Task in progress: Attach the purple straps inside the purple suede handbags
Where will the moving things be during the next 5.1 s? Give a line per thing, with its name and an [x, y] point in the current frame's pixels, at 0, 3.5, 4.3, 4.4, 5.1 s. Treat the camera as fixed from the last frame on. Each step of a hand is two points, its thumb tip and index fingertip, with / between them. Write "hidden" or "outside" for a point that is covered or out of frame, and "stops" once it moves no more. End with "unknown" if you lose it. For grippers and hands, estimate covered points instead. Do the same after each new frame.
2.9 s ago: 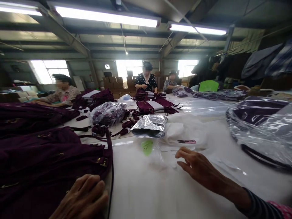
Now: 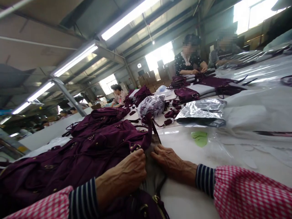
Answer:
purple suede handbag: [112, 176] [114, 174] [109, 181] [109, 183] [110, 186]
left hand: [145, 171]/[142, 169] [123, 188]/[143, 179] [140, 191]/[128, 187] [139, 192]/[127, 188] [139, 192]/[125, 191]
right hand: [154, 160]/[153, 160] [145, 167]/[144, 164] [146, 168]/[144, 163] [146, 168]/[142, 158] [148, 174]/[151, 176]

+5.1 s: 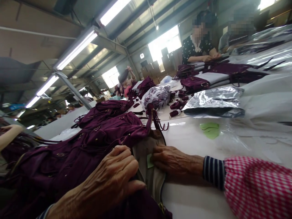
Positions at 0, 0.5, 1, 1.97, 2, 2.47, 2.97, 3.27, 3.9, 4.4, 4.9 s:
purple suede handbag: [116, 175] [115, 176] [115, 175] [111, 183] [111, 183] [112, 185] [140, 161] [145, 150] [146, 148] [150, 140] [154, 139]
left hand: [146, 183]/[131, 181] [146, 186]/[131, 185] [144, 186]/[130, 187] [144, 199]/[131, 192] [144, 199]/[131, 193] [146, 197]/[133, 193] [182, 181]/[173, 180] [156, 145]/[172, 141] [158, 140]/[169, 135] [168, 145]/[174, 141] [171, 149]/[175, 146]
right hand: [154, 165]/[158, 167] [150, 173]/[145, 164] [150, 174]/[150, 171] [146, 194]/[149, 188] [146, 193]/[150, 189] [150, 177]/[146, 173] unknown

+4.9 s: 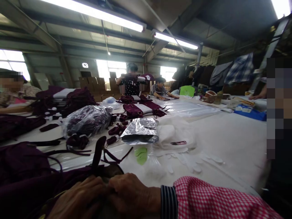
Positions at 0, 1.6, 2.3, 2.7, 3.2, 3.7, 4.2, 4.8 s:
purple suede handbag: [68, 195] outside outside outside outside outside outside outside
coiled purple strap with clasps: hidden hidden [115, 132] [115, 132] [112, 133] [113, 133] [115, 133] [144, 181]
left hand: [98, 199]/[106, 191] [101, 196]/[101, 202] [103, 200]/[101, 205] [111, 196]/[103, 201] [113, 194]/[103, 200] [111, 198]/[102, 201] [106, 200]/[101, 204] [99, 201]/[97, 209]
right hand: [108, 203]/[110, 198] [191, 211]/[187, 216] unknown

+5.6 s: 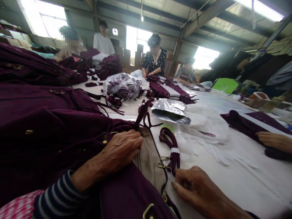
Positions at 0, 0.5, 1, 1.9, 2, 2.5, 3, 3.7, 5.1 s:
coiled purple strap with clasps: [172, 150] [171, 149] [170, 148] [169, 142] [168, 142] [165, 142] [160, 136] [156, 134] [156, 134]
left hand: [137, 147]/[136, 151] [138, 149]/[137, 151] [139, 148]/[137, 150] [136, 140]/[134, 146] [137, 141]/[134, 146] [137, 141]/[135, 146] [135, 139]/[134, 143] stops
right hand: [175, 184]/[186, 194] [173, 176]/[185, 188] [169, 167]/[176, 178] [170, 160]/[171, 172] [169, 161]/[170, 172] [158, 164]/[156, 169] [145, 151]/[147, 160] [143, 150]/[139, 157] [143, 149]/[142, 158]

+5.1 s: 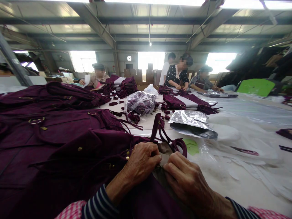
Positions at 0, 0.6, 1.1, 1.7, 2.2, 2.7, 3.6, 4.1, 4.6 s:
left hand: [159, 156]/[157, 161] [158, 161]/[162, 166] [154, 162]/[161, 167] [161, 160]/[161, 168] [158, 161]/[159, 167] [155, 163]/[157, 165] [154, 161]/[158, 162] [156, 163]/[155, 167] [157, 156]/[158, 160]
right hand: [168, 167]/[168, 178] [167, 165]/[167, 175] [166, 165]/[161, 167] [168, 169]/[167, 177] [167, 169]/[164, 172] [168, 168]/[166, 175] [170, 171]/[166, 176] [168, 171]/[165, 175] [170, 168]/[168, 174]

